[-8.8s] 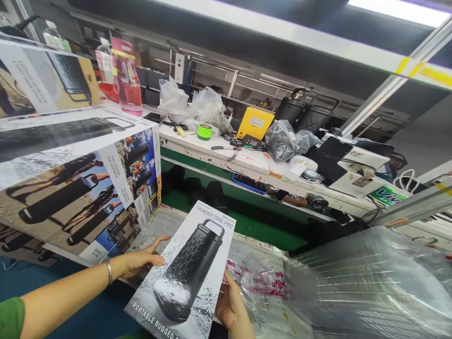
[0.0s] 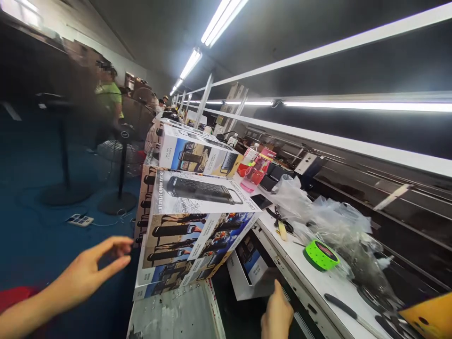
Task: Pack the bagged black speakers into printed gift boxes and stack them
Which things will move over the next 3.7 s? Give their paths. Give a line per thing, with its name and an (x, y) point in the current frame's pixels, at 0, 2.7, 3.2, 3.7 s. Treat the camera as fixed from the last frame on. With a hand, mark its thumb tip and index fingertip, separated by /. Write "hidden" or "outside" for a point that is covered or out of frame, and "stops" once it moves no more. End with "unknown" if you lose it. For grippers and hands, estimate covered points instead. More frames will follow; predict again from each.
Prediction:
printed gift box lid: (201, 202) outside (151, 333) (164, 310)

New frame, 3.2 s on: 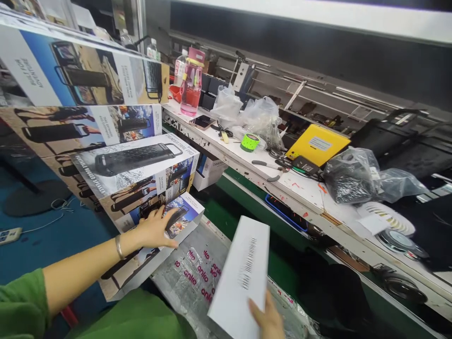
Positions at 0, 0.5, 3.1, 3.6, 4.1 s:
printed gift box lid: (154, 245) (157, 231) (171, 224) stops
white gift box base: (242, 278) (249, 292) (236, 283) stops
clear plastic insert tray: hidden hidden outside outside (223, 293)
left hand: (177, 244)/(176, 208) (175, 225)/(177, 200) outside (289, 295)/(268, 284) (227, 276)/(221, 235)
right hand: (248, 297)/(253, 284) (257, 327)/(253, 297) outside outside (242, 313)/(246, 295)

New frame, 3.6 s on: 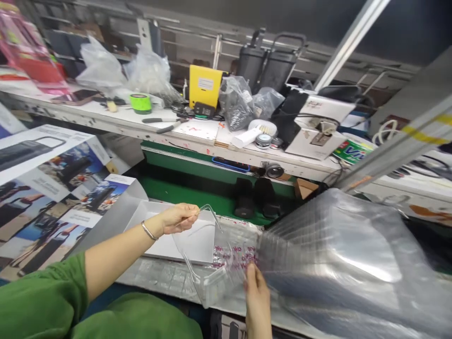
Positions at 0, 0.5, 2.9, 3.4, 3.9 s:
white gift box base: (173, 234) (173, 234) (173, 234) (182, 184) (138, 165)
clear plastic insert tray: (208, 256) (165, 246) (187, 216) (180, 187) (151, 168)
printed gift box lid: (42, 168) (42, 168) (42, 168) (42, 168) outside
left hand: (201, 215)/(191, 217) (157, 231)/(148, 203) unknown
right hand: (248, 265)/(247, 262) (183, 250)/(194, 237) (204, 209)/(206, 208) unknown

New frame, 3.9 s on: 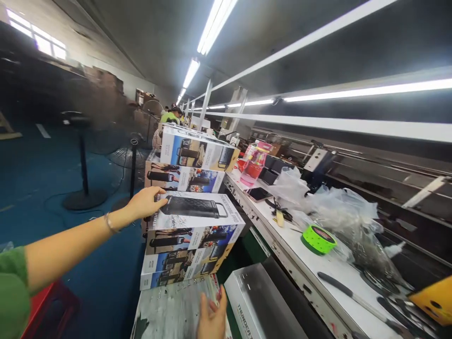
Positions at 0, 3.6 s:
printed gift box lid: (194, 217) (160, 307)
left hand: (168, 201)/(166, 196) (182, 323)/(201, 277)

